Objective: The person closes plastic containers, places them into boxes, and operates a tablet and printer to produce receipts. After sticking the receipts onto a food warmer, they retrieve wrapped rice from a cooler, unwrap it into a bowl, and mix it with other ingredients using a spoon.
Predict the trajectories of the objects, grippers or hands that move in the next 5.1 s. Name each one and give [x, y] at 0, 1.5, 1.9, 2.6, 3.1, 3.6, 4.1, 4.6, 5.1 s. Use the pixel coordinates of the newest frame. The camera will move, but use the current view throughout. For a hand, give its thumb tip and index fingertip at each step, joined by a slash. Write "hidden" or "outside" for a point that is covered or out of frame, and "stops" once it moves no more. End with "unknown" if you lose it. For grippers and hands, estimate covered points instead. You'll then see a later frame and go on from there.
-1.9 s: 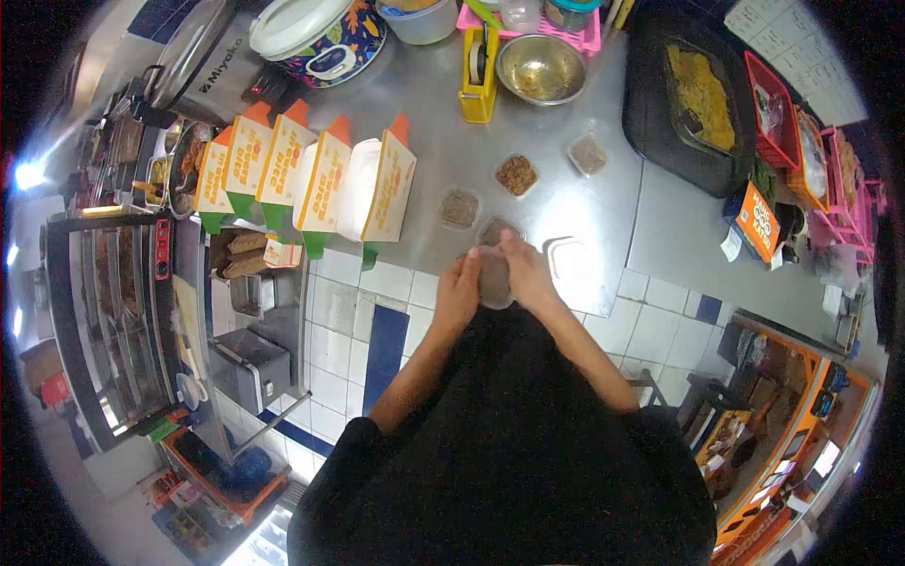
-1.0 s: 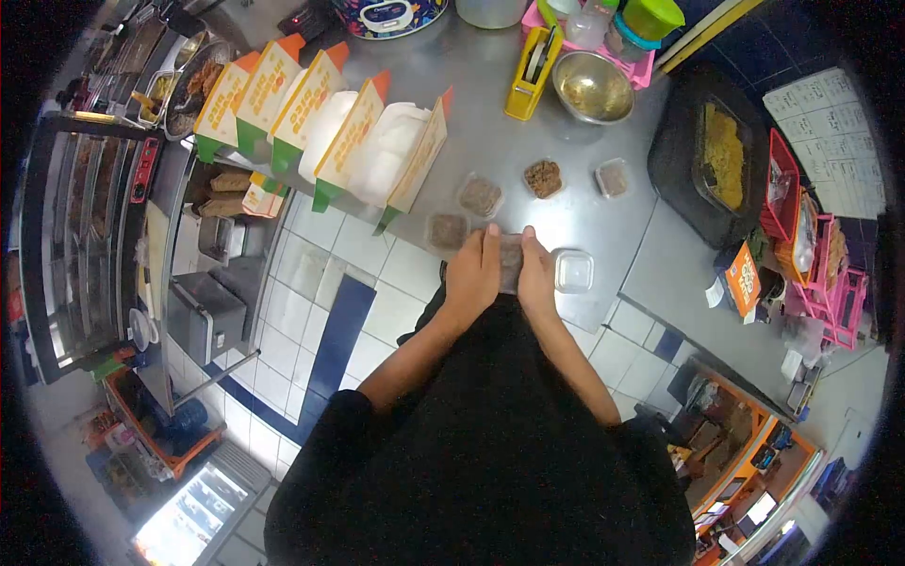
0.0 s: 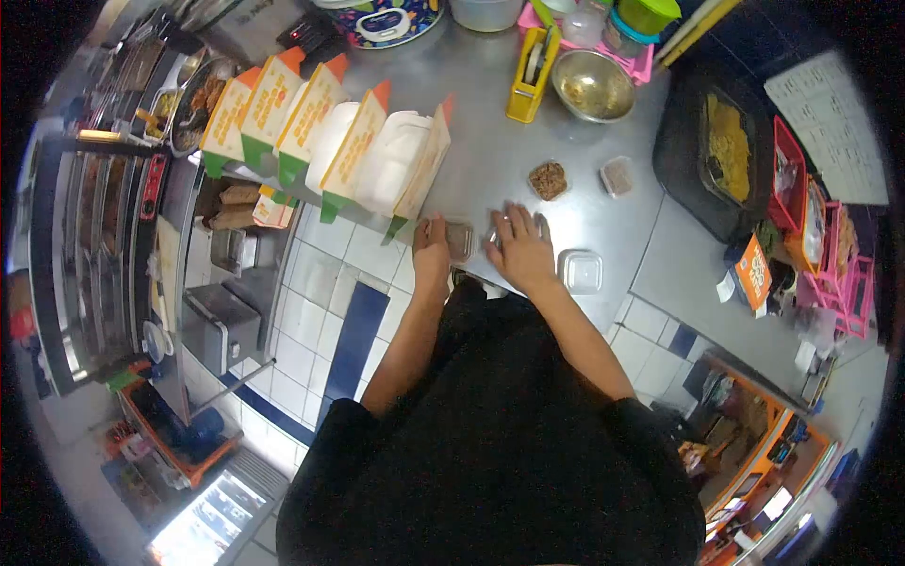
small clear lidded sauce container: [457, 241] [466, 186] stops
small clear container of brown sambal: [547, 180] [547, 180] [547, 180] [546, 179] [568, 185] [580, 213] [577, 242] [575, 239] [573, 230]
clear square plastic lid: [581, 269] [580, 270] [588, 239] [545, 176] [569, 183] [582, 212] [579, 240] [576, 238] [574, 229]
left hand: [433, 211]/[438, 216] [552, 250]/[549, 218] [547, 261]/[538, 229] [519, 259]/[508, 235] [565, 161]/[555, 170] [580, 179]/[580, 201] [586, 197]/[576, 190] [582, 194]/[566, 210] [571, 183]/[568, 207]
right hand: [493, 238]/[502, 206] [571, 290]/[587, 245] [579, 259]/[594, 211] [545, 202]/[538, 156] [581, 163]/[585, 169] [611, 179]/[589, 205] [587, 191]/[579, 218] [596, 200]/[582, 220] [607, 204]/[589, 211]

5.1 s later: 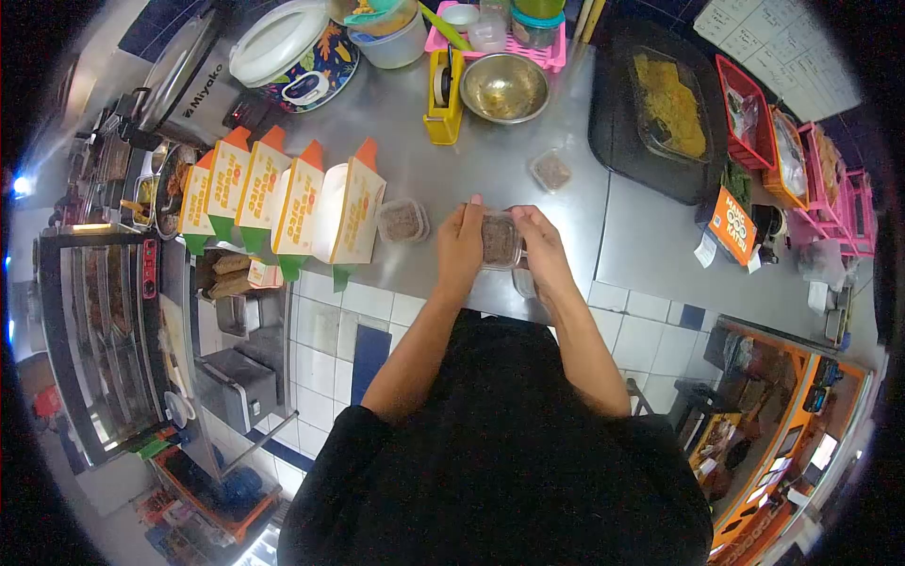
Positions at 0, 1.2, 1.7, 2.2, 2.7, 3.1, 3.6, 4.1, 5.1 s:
small clear lidded sauce container: hidden hidden hidden [465, 219] [472, 214] [472, 214] [472, 214] [483, 204] [466, 214]
small clear container of brown sambal: [498, 239] [481, 253] [455, 263] [458, 192] [458, 158] [458, 158] [454, 160] [476, 155] [476, 155]
small clear lidded sauce container: [550, 171] [550, 171] [550, 171] [551, 195] [540, 259] [537, 250] [553, 203] [552, 182] [552, 182]
clear square plastic lid: [498, 238] [480, 252] hidden hidden hidden hidden hidden hidden hidden
stack of clear plastic lids: [527, 280] [527, 280] [527, 280] [527, 280] [527, 280] [527, 280] [527, 280] [532, 265] [555, 43]
left hand: [477, 195]/[485, 219] [446, 225]/[463, 232] [458, 256]/[434, 253] [484, 229]/[489, 243] [531, 213]/[528, 236] [508, 213]/[526, 232] [476, 162]/[457, 141] [511, 196]/[497, 188] [425, 323]/[422, 324]
right hand: [517, 205]/[504, 217] [500, 220]/[488, 242] [495, 214]/[502, 202] [544, 178]/[563, 172] [545, 212]/[545, 238] [548, 208]/[547, 232] [576, 178]/[582, 194] [518, 286]/[524, 244] [538, 32]/[555, 29]

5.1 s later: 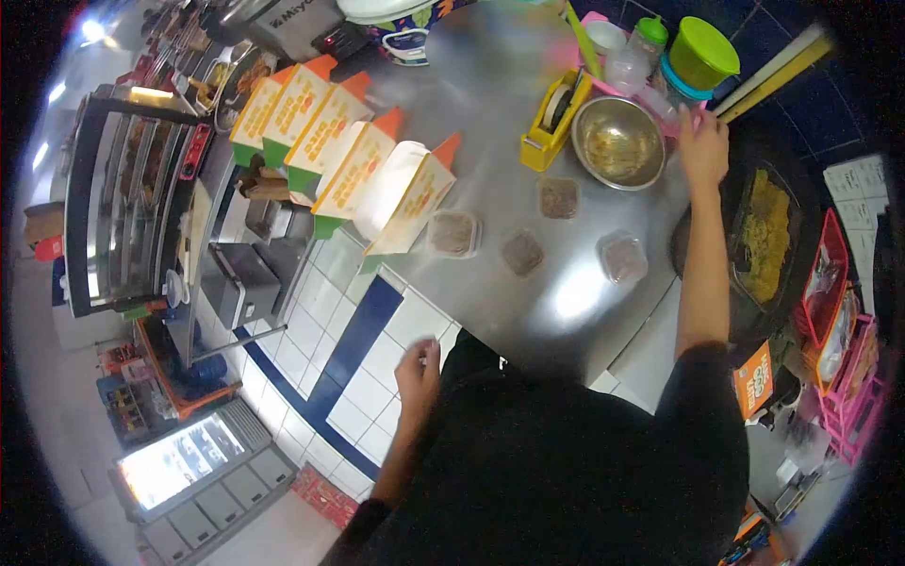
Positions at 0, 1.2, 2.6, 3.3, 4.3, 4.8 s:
small clear lidded sauce container: [522, 253] [522, 301] [427, 276] [443, 272] [442, 271] [450, 279]
orange and white takeaway box: [404, 198] [408, 203] [434, 240] [430, 241] [436, 245] [434, 252]
left hand: [434, 342]/[431, 338] [427, 187]/[429, 158] [445, 237]/[441, 196] [445, 238]/[440, 200] [447, 236]/[449, 201] [450, 256]/[444, 217]
right hand: [683, 105]/[700, 108] [502, 296]/[538, 289] [409, 282]/[424, 270] [419, 285]/[436, 279] [432, 309]/[435, 298] [498, 284]/[506, 231]

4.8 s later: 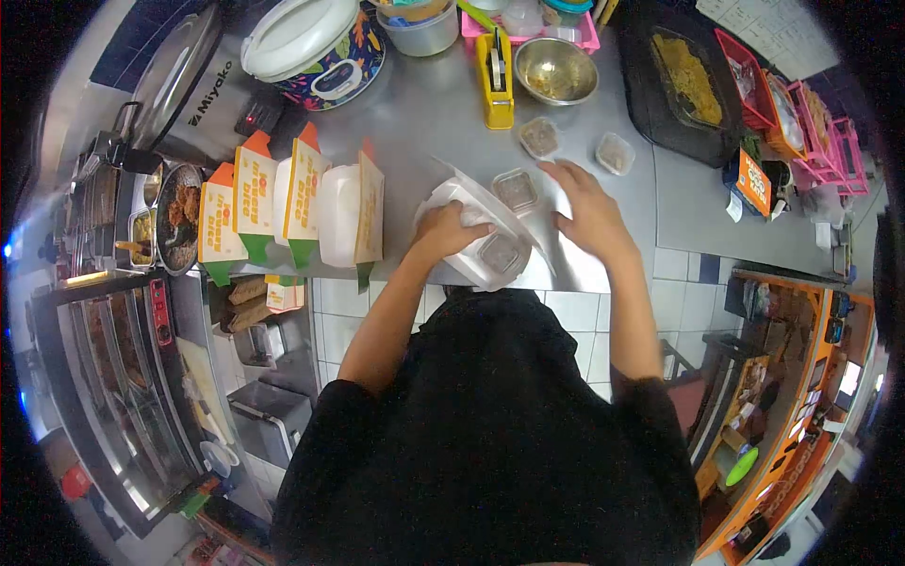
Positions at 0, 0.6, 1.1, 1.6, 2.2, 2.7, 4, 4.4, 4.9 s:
small clear lidded sauce container: [513, 191] [578, 163] [511, 300] [404, 226] [422, 221] [416, 219] [459, 222] stops
small clear container of brown sambal: [539, 137] [539, 137] [539, 137] [539, 137] [539, 137] [539, 137] [264, 242] [300, 228] [318, 238]
orange and white takeaway box: [349, 215] [348, 215] [383, 200] [396, 210] [394, 208] [384, 208] [473, 184] stops
orange and white takeaway box: [297, 195] [297, 195] [297, 195] [297, 195] [297, 195] [297, 195] [304, 214] [301, 209] [308, 214]
left hand: [493, 230]/[459, 207] [314, 262]/[319, 253] [398, 250]/[406, 231] [370, 204]/[368, 169] [378, 209]/[369, 182] [374, 201]/[351, 178] [299, 203]/[306, 183] [300, 199]/[312, 178] [312, 214]/[332, 178]
right hand: [562, 211]/[546, 162] [558, 179]/[569, 123] [457, 333]/[470, 261] [379, 244]/[380, 207] [399, 232]/[398, 205] [544, 137]/[556, 122] [261, 256]/[273, 220] [295, 239]/[308, 207] [285, 277]/[295, 266]

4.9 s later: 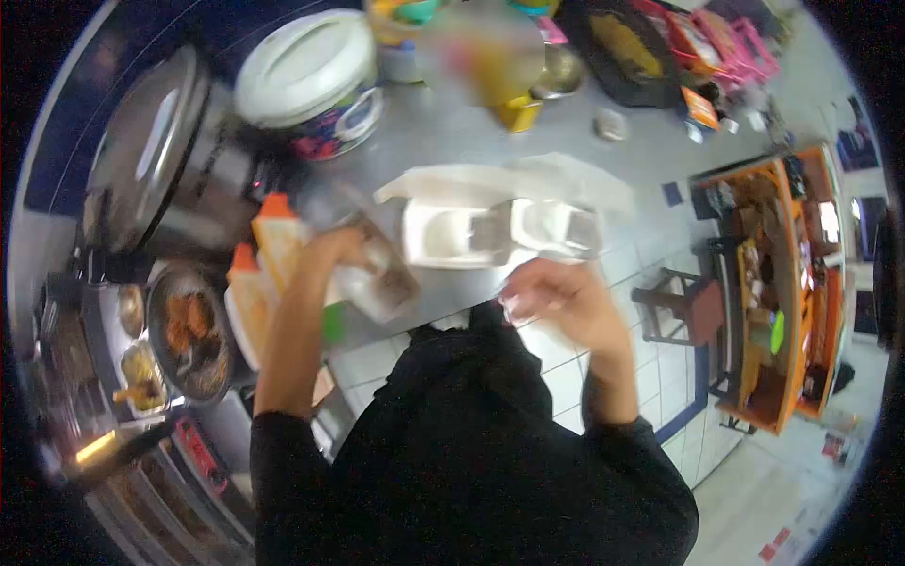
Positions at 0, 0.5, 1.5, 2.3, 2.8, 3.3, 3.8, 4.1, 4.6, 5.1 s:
small clear lidded sauce container: hidden [558, 181] [558, 181] [576, 216] [588, 242] [441, 328] [236, 410] [255, 345] [272, 344] [285, 346]
small clear lidded sauce container: [580, 231] [580, 231] [635, 237] [660, 185] stops
small clear container of brown sambal: [392, 290] [416, 262] [467, 205] [467, 205] [467, 205] [467, 205] hidden hidden hidden hidden
small clear lidded sauce container: [611, 125] [609, 125] [662, 261] [665, 227] [659, 251] [508, 316] [363, 300] [313, 294] [363, 298] hidden
orange and white takeaway box: [557, 226] [557, 226] [615, 233] [660, 163] stops
orange and white takeaway box: [368, 269] [390, 251] [461, 176] stops
orange and white takeaway box: [283, 248] [283, 248] [283, 248] [283, 248] [283, 248] [283, 248] [304, 269] [315, 266] [363, 270] [392, 260]
orange and white takeaway box: [250, 308] [250, 308] [250, 308] [250, 308] [250, 308] [250, 308] [250, 308] [250, 308] [261, 324] [277, 321]
left hand: [373, 268]/[374, 225] [407, 219]/[409, 221] [598, 256]/[583, 269] [609, 177]/[590, 151] [605, 256]/[611, 243] [451, 352]/[448, 319] [230, 409]/[216, 394] [255, 352]/[241, 326] [257, 320]/[253, 302] [267, 294]/[266, 294]
right hand: [518, 298]/[507, 288] [612, 139]/[607, 104] [662, 248]/[666, 255] [653, 223]/[675, 219] [643, 255]/[668, 237] [514, 352]/[483, 271] [285, 315]/[285, 266] [300, 313]/[309, 273] [368, 330]/[364, 290] [366, 306]/[335, 251]

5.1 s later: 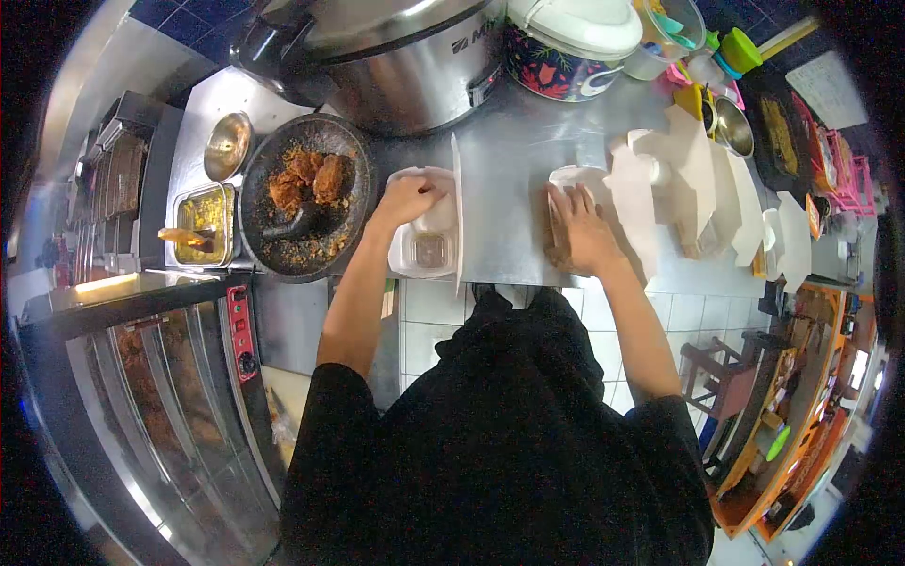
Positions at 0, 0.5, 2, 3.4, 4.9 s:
small clear lidded sauce container: [430, 250] [453, 250] hidden hidden hidden
orange and white takeaway box: [670, 177] [670, 177] [731, 204] [796, 264] hidden
orange and white takeaway box: [585, 216] [607, 187] [727, 236] [727, 236] hidden
orange and white takeaway box: [426, 222] [443, 221] [605, 196] [588, 192] hidden
left hand: [439, 190]/[429, 190] [423, 211]/[415, 214] [628, 208]/[613, 206] [572, 299]/[567, 295] [792, 297]/[788, 298]
right hand: [552, 247]/[552, 183] [589, 197]/[588, 150] [741, 229]/[729, 237] [786, 328]/[781, 322] [856, 365]/[858, 368]

